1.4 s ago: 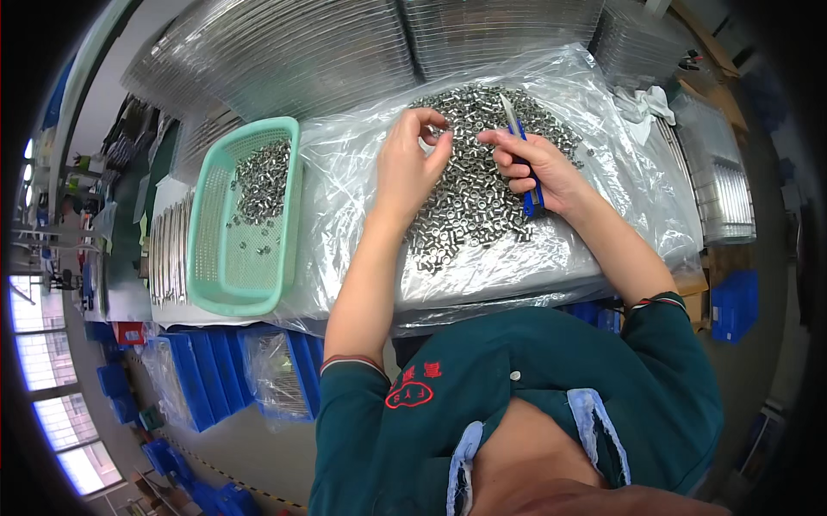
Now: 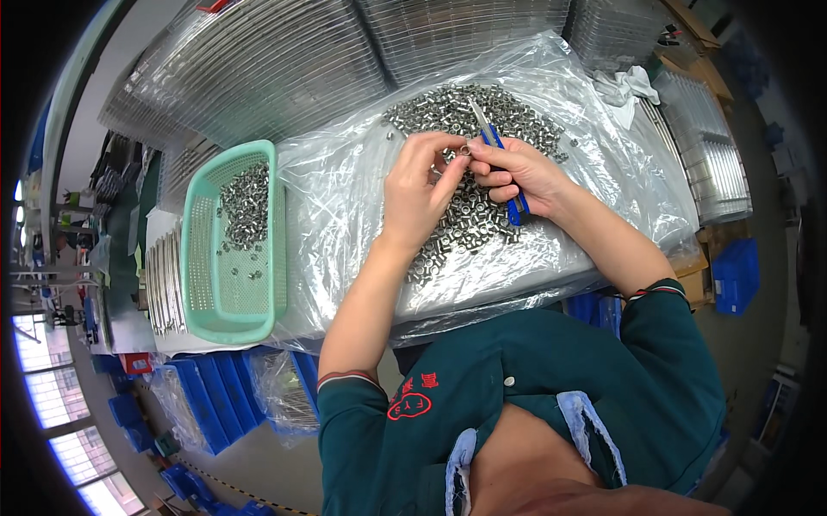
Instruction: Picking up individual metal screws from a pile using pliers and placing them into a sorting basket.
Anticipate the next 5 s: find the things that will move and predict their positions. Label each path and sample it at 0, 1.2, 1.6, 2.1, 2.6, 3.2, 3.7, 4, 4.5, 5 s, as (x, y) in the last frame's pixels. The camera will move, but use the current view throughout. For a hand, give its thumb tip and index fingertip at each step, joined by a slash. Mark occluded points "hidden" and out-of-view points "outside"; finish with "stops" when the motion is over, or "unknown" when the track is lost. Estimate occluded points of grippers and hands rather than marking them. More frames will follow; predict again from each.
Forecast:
small metal screw fitting: hidden hidden hidden hidden hidden hidden hidden hidden (433, 137) (460, 150)
left hand: (464, 158)/(458, 143) (467, 161)/(459, 147) (461, 159)/(461, 140) (463, 159)/(458, 142) (459, 160)/(457, 144) (452, 152)/(446, 137) (315, 124)/(343, 109) (412, 157)/(410, 149) (430, 145)/(426, 138) (456, 157)/(457, 145)
right hand: (474, 142)/(476, 156) (475, 142)/(476, 160) (475, 143)/(475, 158) (473, 146)/(467, 150) (473, 146)/(466, 153) (473, 145)/(464, 158) (486, 128)/(461, 146) (492, 118)/(478, 145) (478, 135)/(462, 150) (472, 145)/(468, 158)

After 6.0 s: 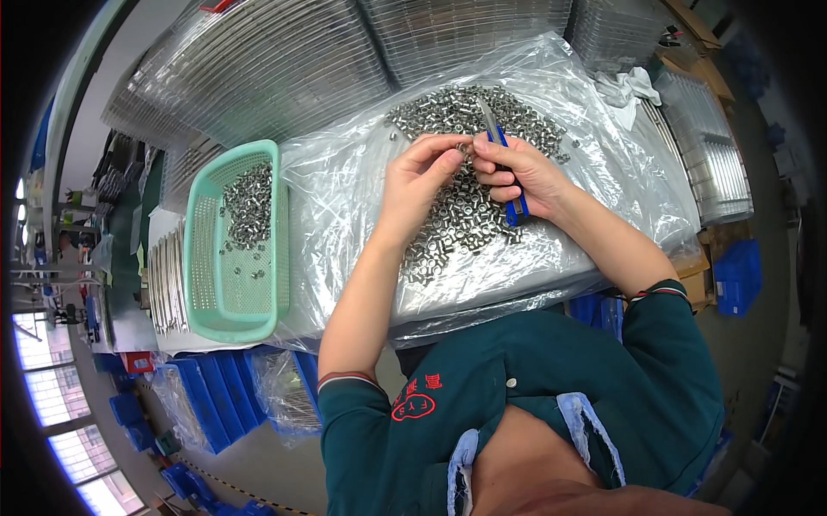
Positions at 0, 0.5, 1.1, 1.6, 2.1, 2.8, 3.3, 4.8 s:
left hand: (459, 154)/(466, 143) (466, 159)/(463, 142) (464, 159)/(458, 140) (465, 160)/(458, 144) (467, 161)/(463, 143) (282, 138)/(320, 110) (413, 154)/(412, 143) (461, 159)/(463, 147)
right hand: (480, 139)/(480, 152) (478, 143)/(478, 156) (477, 143)/(467, 149) (477, 143)/(473, 157) (479, 142)/(477, 157) (499, 120)/(484, 145) (505, 111)/(502, 146) (475, 145)/(475, 158)

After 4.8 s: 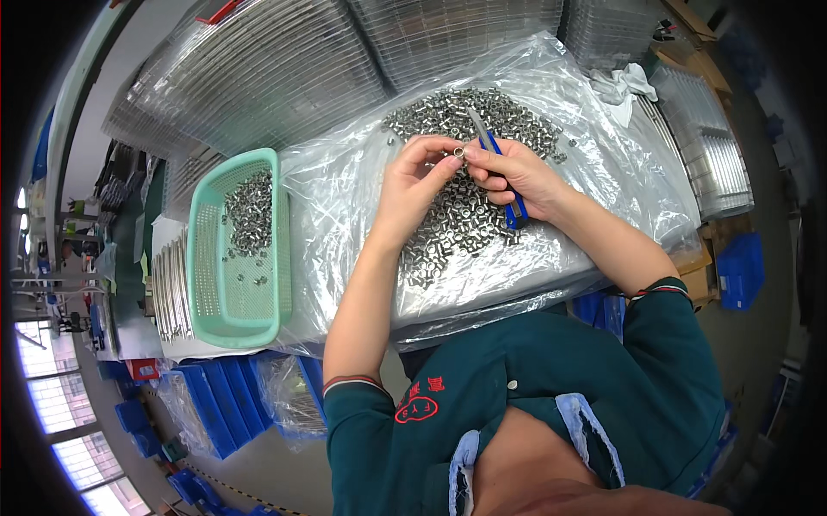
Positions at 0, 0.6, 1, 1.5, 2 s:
left hand: (457, 162)/(458, 150) (429, 153)/(427, 146) (459, 162)/(457, 143) stops

